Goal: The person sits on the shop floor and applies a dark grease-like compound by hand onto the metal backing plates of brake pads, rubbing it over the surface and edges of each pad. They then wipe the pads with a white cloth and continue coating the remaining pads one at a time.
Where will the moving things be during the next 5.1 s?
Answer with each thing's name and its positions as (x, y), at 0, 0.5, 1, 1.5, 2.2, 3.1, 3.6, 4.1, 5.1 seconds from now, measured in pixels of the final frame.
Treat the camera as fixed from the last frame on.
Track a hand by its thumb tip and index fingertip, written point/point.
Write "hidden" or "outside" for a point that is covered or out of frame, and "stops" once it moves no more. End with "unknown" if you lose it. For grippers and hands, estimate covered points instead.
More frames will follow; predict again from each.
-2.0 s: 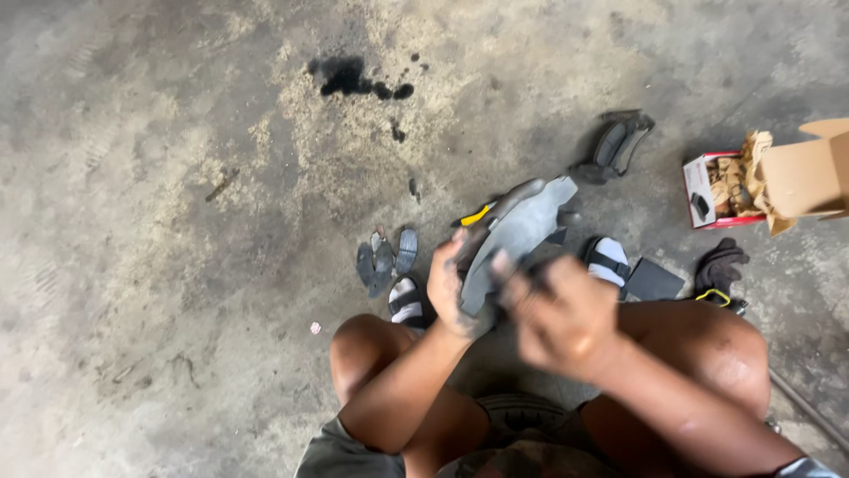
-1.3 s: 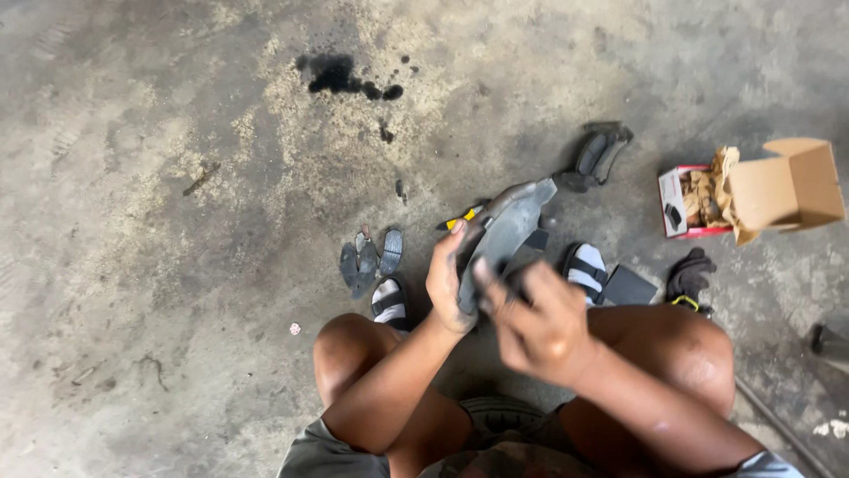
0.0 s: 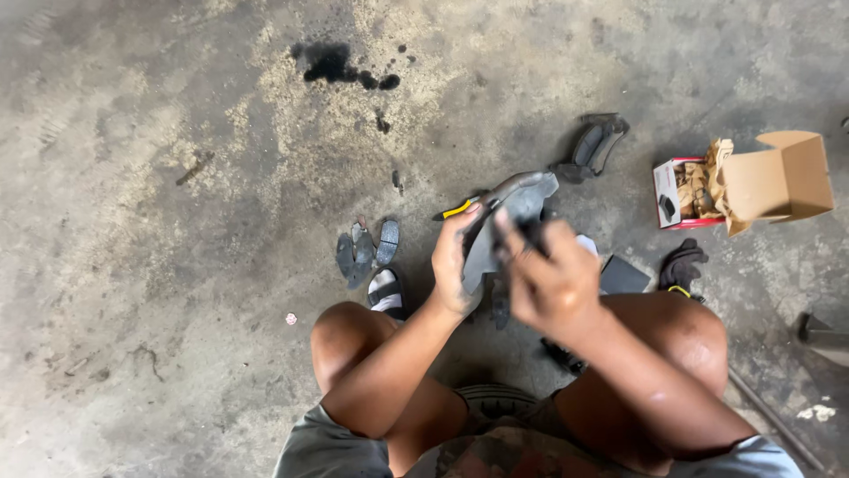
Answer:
small folded dark sandpaper piece: (523, 235) (519, 226) (515, 242) (504, 261) (521, 224) (531, 228) (530, 225) (499, 268) (524, 221)
left hand: (463, 219)/(488, 206) (456, 217)/(482, 200) (455, 208)/(493, 200) (463, 212)/(505, 209) (462, 203)/(496, 195) (474, 198)/(507, 191) (463, 198)/(500, 193) (469, 220)/(472, 188) (449, 196)/(503, 191)
right hand: (508, 257)/(495, 222) (511, 262)/(490, 226) (502, 266)/(482, 234) (500, 267)/(483, 235) (508, 260)/(496, 222) (511, 257)/(500, 217) (512, 256)/(496, 218) (499, 271)/(482, 233) (511, 261)/(495, 223)

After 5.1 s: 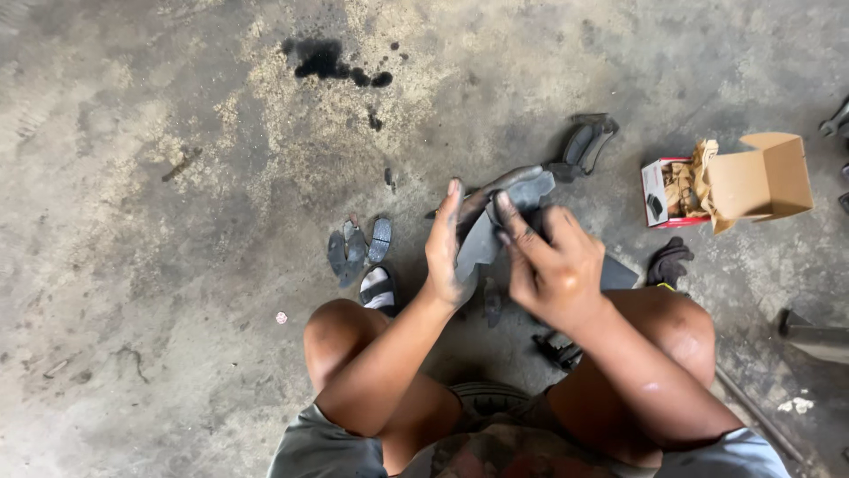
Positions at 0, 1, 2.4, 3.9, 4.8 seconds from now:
gray metal brake pad: (497, 220) (490, 212) (477, 169) (466, 223) (460, 208)
small folded dark sandpaper piece: (519, 216) (500, 242) (481, 205) (468, 266) (469, 259)
left hand: (443, 192)/(497, 188) (446, 188)/(488, 182) (446, 151)/(495, 141) (400, 201)/(458, 202) (419, 242)/(432, 228)
right hand: (505, 257)/(490, 218) (494, 251)/(481, 218) (479, 215)/(467, 188) (470, 266)/(454, 230) (472, 264)/(460, 230)

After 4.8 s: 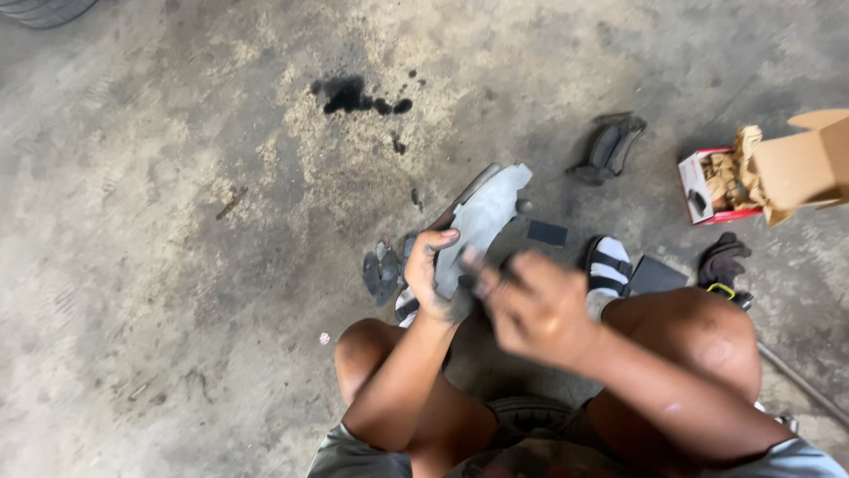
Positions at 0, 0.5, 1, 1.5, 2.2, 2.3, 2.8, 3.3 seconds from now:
small folded dark sandpaper piece: (488, 274) (481, 288) (527, 229) (524, 227) (510, 239) (473, 286) (522, 218) (492, 276)
left hand: (443, 259)/(455, 244) (441, 247)/(447, 241) (439, 257)/(456, 251) (458, 258)/(464, 256) (439, 247)/(443, 225) (442, 255)/(439, 229) (454, 250)/(458, 242) (454, 251)/(453, 241)
right hand: (493, 278)/(476, 246) (491, 288)/(471, 254) (508, 257)/(497, 223) (515, 261)/(502, 221) (496, 264)/(484, 226) (486, 285)/(467, 251) (511, 261)/(499, 220) (499, 280)/(483, 247)

